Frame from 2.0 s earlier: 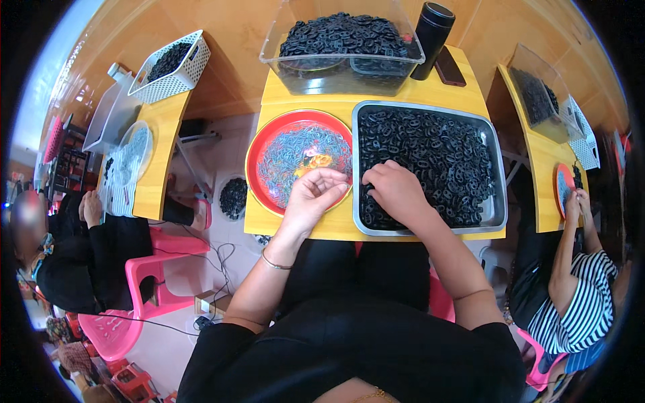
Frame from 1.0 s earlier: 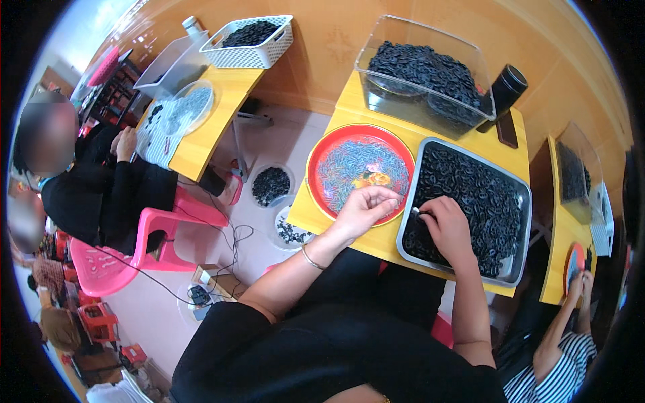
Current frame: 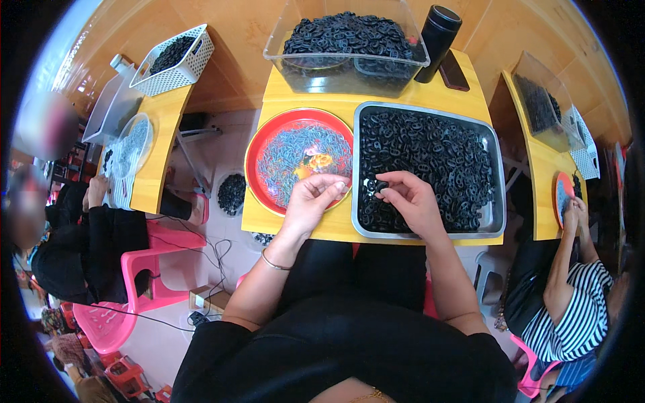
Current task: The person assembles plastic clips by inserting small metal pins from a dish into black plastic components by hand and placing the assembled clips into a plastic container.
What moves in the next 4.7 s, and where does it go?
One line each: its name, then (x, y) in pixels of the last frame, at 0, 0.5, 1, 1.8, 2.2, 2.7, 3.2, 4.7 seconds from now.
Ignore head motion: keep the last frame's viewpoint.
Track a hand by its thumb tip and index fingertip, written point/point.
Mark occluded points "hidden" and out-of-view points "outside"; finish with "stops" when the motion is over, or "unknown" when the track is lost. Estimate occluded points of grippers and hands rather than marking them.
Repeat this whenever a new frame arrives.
small metal pin: (346, 184) (323, 169) (316, 171) (328, 177) (343, 182) (361, 192) stops
black plastic clip frame: hidden hidden hidden hidden (382, 190) (366, 194) (365, 197) (369, 192)
left hand: (344, 182)/(349, 178) (324, 168)/(337, 185) (318, 170)/(328, 187) (327, 176)/(329, 175) (341, 180)/(345, 179) (358, 188)/(361, 193) (359, 192)/(361, 193) (359, 186)/(362, 188)
right hand: (388, 189)/(383, 175) (387, 191)/(384, 185) (404, 181)/(403, 176) (404, 199)/(401, 196) (394, 186)/(386, 180) (376, 194)/(372, 185) (376, 197)/(372, 186) (381, 193)/(378, 182)

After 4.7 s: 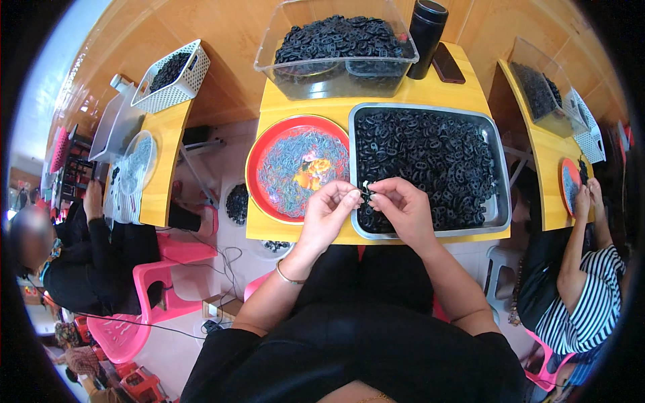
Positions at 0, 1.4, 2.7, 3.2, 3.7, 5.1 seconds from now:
black plastic clip frame: (368, 194) (369, 198) (375, 197) (382, 187) (393, 179) (404, 176)
left hand: (357, 189)/(360, 190) (361, 198)/(360, 195) (366, 200)/(368, 193) (369, 194)/(369, 181) (384, 207)/(386, 198) (250, 161)/(242, 156)
right hand: (380, 194)/(376, 184) (380, 196)/(378, 188) (386, 191)/(383, 191) (398, 183)/(399, 178) (400, 179)/(401, 171) (409, 175)/(404, 167)

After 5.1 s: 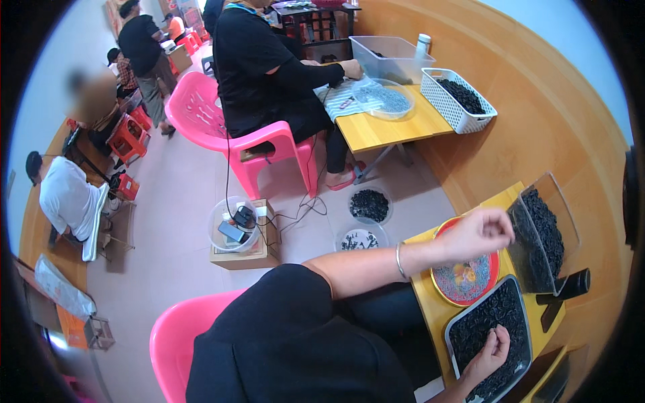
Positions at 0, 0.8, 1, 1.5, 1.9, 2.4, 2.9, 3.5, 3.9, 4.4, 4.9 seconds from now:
black plastic clip frame: (494, 329) (498, 341) (504, 335) (490, 320) (478, 317) (469, 314) stops
black plastic clip insert: hidden hidden hidden (531, 271) (485, 293) (475, 304) (474, 308) (473, 309) (475, 308) (472, 312) (471, 314)
left hand: (509, 242)/(511, 237) (149, 27)/outside outside (524, 267)/(533, 259) (483, 288)/(489, 287) (472, 302)/(480, 297) (472, 306)/(478, 302) (471, 310)/(481, 304) (471, 307)/(480, 302) (469, 311)/(478, 307) (468, 313)/(476, 310)
right hand: (496, 332)/(500, 326) (505, 349)/(505, 343) (503, 348)/(506, 341) (491, 326)/(498, 317) (479, 321)/(484, 316) (472, 321)/(477, 317) stops

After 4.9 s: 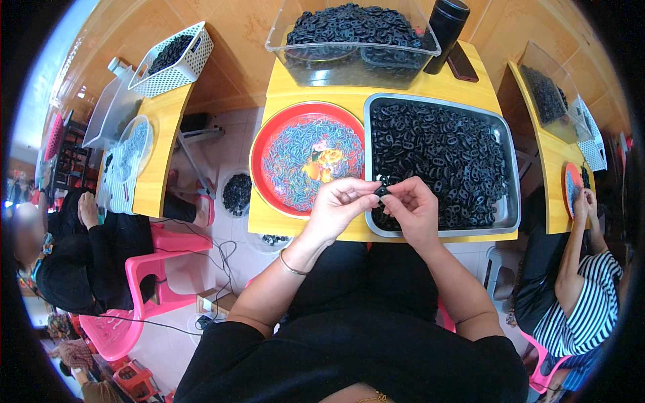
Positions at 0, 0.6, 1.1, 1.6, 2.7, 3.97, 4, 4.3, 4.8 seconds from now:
black plastic clip frame: (384, 193) (384, 193) (383, 193) (385, 189) (394, 210) (388, 195) stops
black plastic clip insert: (380, 191) (380, 191) (379, 191) (382, 187) (390, 210) (385, 195) stops
left hand: (375, 196)/(379, 182) (373, 193)/(378, 181) (373, 193)/(375, 184) (374, 191)/(377, 182) (386, 204)/(378, 188) (381, 189)/(377, 181) stops
right hand: (388, 195)/(394, 188) (385, 197)/(393, 189) (386, 195)/(394, 191) (386, 193)/(393, 188) (389, 212)/(389, 196) (388, 204)/(388, 184) stops

